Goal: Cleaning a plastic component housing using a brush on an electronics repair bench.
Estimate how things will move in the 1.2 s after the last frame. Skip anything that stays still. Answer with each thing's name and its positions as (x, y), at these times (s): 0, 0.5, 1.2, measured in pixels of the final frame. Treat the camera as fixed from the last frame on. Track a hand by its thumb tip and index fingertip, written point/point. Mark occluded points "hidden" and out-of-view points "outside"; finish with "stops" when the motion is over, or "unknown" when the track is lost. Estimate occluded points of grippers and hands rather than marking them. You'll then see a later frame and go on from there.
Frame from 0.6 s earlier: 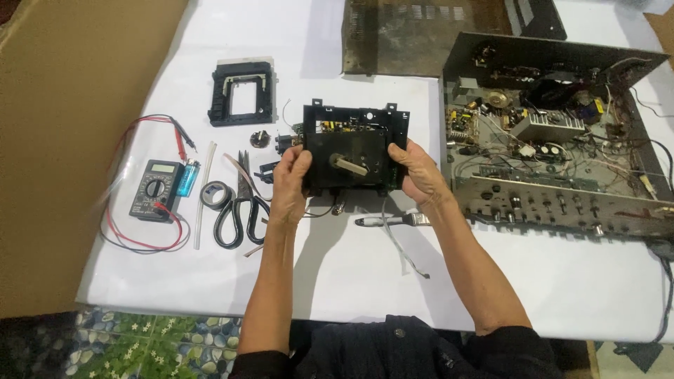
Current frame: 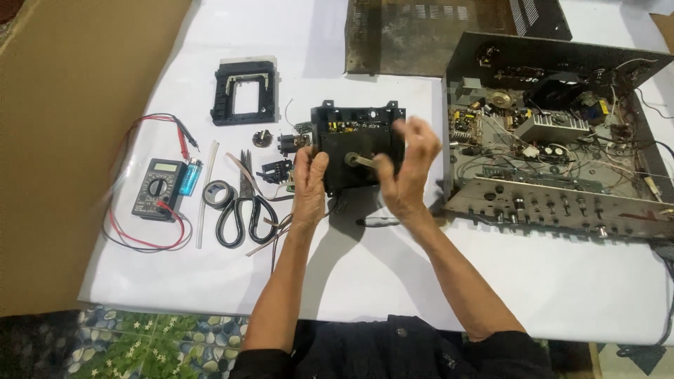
black plastic component housing with lever: (358, 149) (371, 155) (351, 163)
left hand: (325, 150)/(324, 148) (341, 161)/(342, 162) (336, 167)/(333, 169)
right hand: (377, 155)/(395, 123) (362, 157)/(370, 152) (353, 165)/(360, 150)

